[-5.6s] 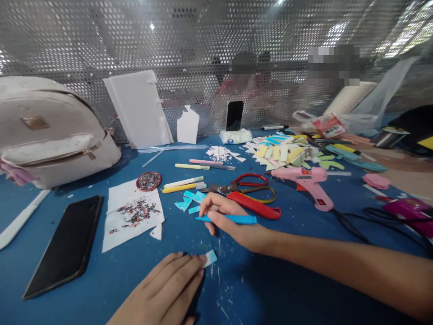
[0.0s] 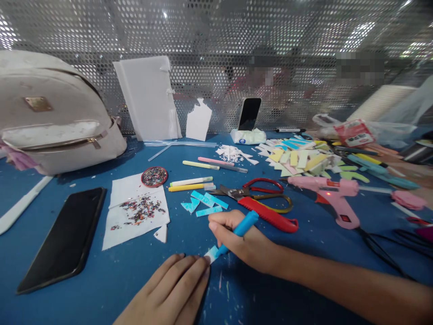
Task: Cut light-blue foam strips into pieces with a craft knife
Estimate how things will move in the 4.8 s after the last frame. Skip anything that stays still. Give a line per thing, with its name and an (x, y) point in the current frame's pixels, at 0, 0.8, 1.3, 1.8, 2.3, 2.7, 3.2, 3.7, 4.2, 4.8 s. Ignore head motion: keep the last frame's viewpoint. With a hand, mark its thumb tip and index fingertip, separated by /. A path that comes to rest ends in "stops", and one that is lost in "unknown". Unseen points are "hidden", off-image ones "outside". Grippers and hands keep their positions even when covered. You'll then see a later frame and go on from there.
left hand: (201, 308)/(212, 271) (201, 309)/(212, 272) (201, 306)/(212, 271) (199, 301)/(212, 270) (199, 304)/(212, 271) (200, 306)/(212, 271) (201, 309)/(212, 271) (200, 308)/(212, 271) (197, 305)/(211, 270) (197, 300)/(211, 271)

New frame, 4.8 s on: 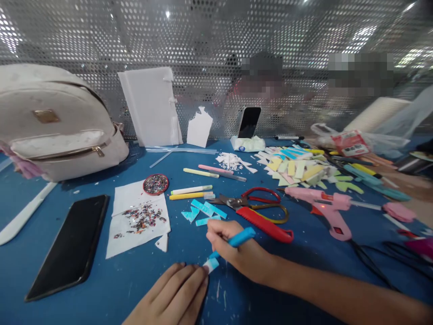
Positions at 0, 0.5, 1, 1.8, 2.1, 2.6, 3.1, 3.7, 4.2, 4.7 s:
blue marker: (232, 243) (232, 248) (233, 248) (231, 249) (233, 253) (232, 248) stops
partly blue white foam strip: (208, 267) (208, 268) (208, 268) (207, 268) (208, 269) (211, 276) stops
right hand: (207, 232)/(224, 245) (205, 240)/(227, 248) (204, 241)/(226, 248) (201, 243)/(224, 254) (202, 244)/(225, 255) (202, 239)/(222, 254) (204, 245)/(226, 257) stops

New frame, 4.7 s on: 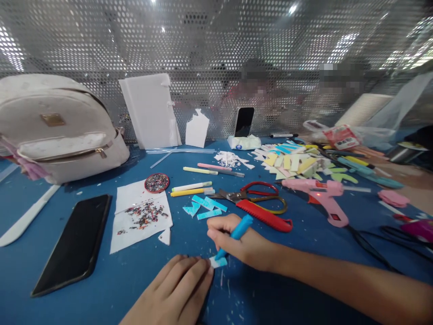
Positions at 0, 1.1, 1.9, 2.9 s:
left hand: (209, 316)/(213, 272) (198, 294)/(213, 269) stops

